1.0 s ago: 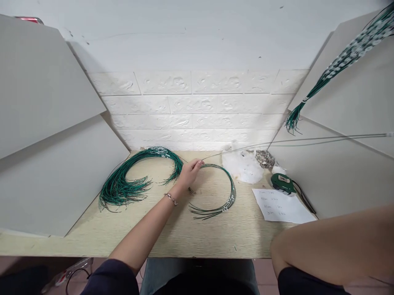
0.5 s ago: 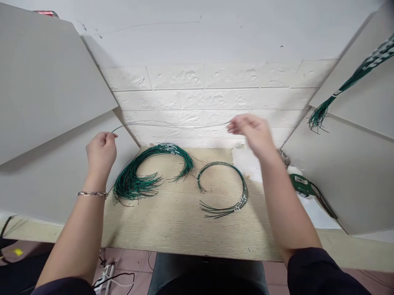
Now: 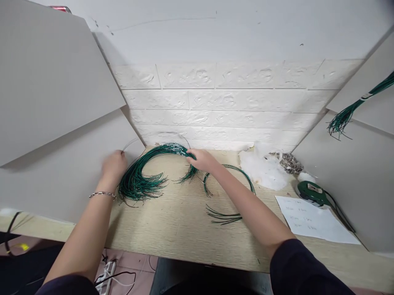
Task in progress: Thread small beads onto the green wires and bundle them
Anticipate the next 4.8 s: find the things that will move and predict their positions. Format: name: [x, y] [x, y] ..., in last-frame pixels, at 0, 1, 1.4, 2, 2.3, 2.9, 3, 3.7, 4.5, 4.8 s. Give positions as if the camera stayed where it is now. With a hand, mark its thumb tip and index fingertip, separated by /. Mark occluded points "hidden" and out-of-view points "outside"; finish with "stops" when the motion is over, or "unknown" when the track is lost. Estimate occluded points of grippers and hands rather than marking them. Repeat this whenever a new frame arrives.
green wire with white beads: [161, 134] [179, 146] [178, 145] [179, 144] [175, 133] [171, 108] [174, 108] [165, 140] [170, 144] [171, 144]
left hand: [128, 157]/[127, 158] [182, 142]/[183, 139] [178, 146]/[178, 141] [179, 138]/[179, 137] [172, 132]/[174, 132] [160, 113]/[159, 109] [164, 112]/[162, 111] [148, 139]/[147, 144] [151, 150]/[152, 149] [156, 148]/[156, 145]
right hand: [188, 158]/[186, 154] [190, 165]/[183, 155] [193, 165]/[189, 158] [190, 160]/[182, 153] [192, 153]/[183, 145] [219, 129]/[215, 123] [218, 130]/[215, 126] [204, 151]/[201, 155] [196, 153]/[196, 158] [197, 160]/[198, 164]

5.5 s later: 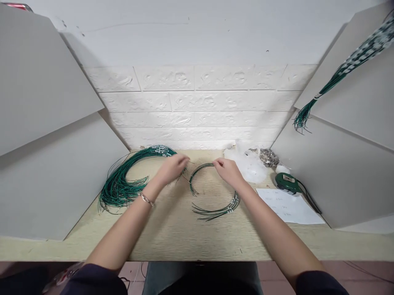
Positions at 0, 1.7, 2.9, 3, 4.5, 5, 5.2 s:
looped green wire with white beads: [223, 168] [217, 204] [212, 208] stops
left hand: [187, 160]/[188, 162] [206, 190]/[203, 194] [203, 172]/[203, 175] [203, 172]/[203, 175] [184, 160]/[184, 162] [179, 157]/[178, 160] [177, 157]/[176, 160]
right hand: [214, 162]/[215, 170] [218, 187]/[217, 189] [202, 179]/[204, 186] [201, 179]/[204, 186] [196, 187]/[198, 192] [196, 192]/[198, 197] [196, 192]/[198, 197]

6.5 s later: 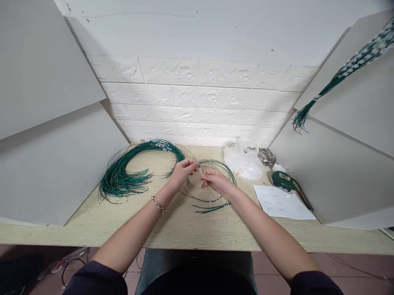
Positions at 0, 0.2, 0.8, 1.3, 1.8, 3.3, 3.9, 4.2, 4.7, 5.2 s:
left hand: [199, 163]/[199, 168] [197, 162]/[196, 166] [187, 153]/[186, 155] [178, 150]/[178, 150] [183, 151]/[181, 154] [203, 165]/[202, 170] stops
right hand: [200, 175]/[202, 180] [198, 177]/[199, 182] [197, 180]/[198, 184] [196, 183]/[196, 186] [207, 170]/[206, 174] unknown

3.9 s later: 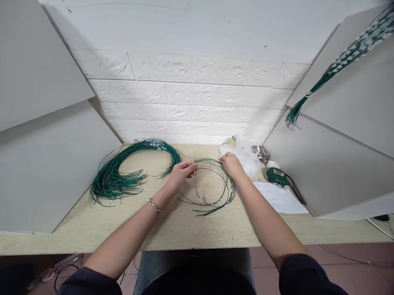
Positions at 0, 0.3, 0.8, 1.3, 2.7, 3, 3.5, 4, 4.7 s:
left hand: [199, 165]/[198, 170] [199, 165]/[198, 170] [199, 165]/[198, 170] [199, 165]/[198, 171] [197, 164]/[197, 166] [198, 165]/[196, 167] [204, 170]/[202, 176] [204, 173]/[200, 180] [200, 167]/[200, 170]
right hand: [221, 160]/[220, 161] [223, 160]/[221, 162] [227, 158]/[222, 157] [220, 159]/[218, 156] [200, 167]/[196, 165] [200, 164]/[199, 166] [205, 164]/[203, 165] [204, 165]/[202, 168] [201, 168]/[197, 168]

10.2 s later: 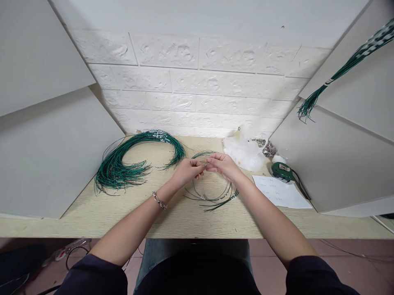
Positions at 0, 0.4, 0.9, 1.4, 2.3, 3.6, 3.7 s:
left hand: [207, 167]/[204, 174] [207, 166]/[205, 172] [207, 163]/[202, 173] [205, 164]/[202, 171] [205, 163]/[201, 171] [208, 163]/[208, 166] [208, 161]/[207, 167]

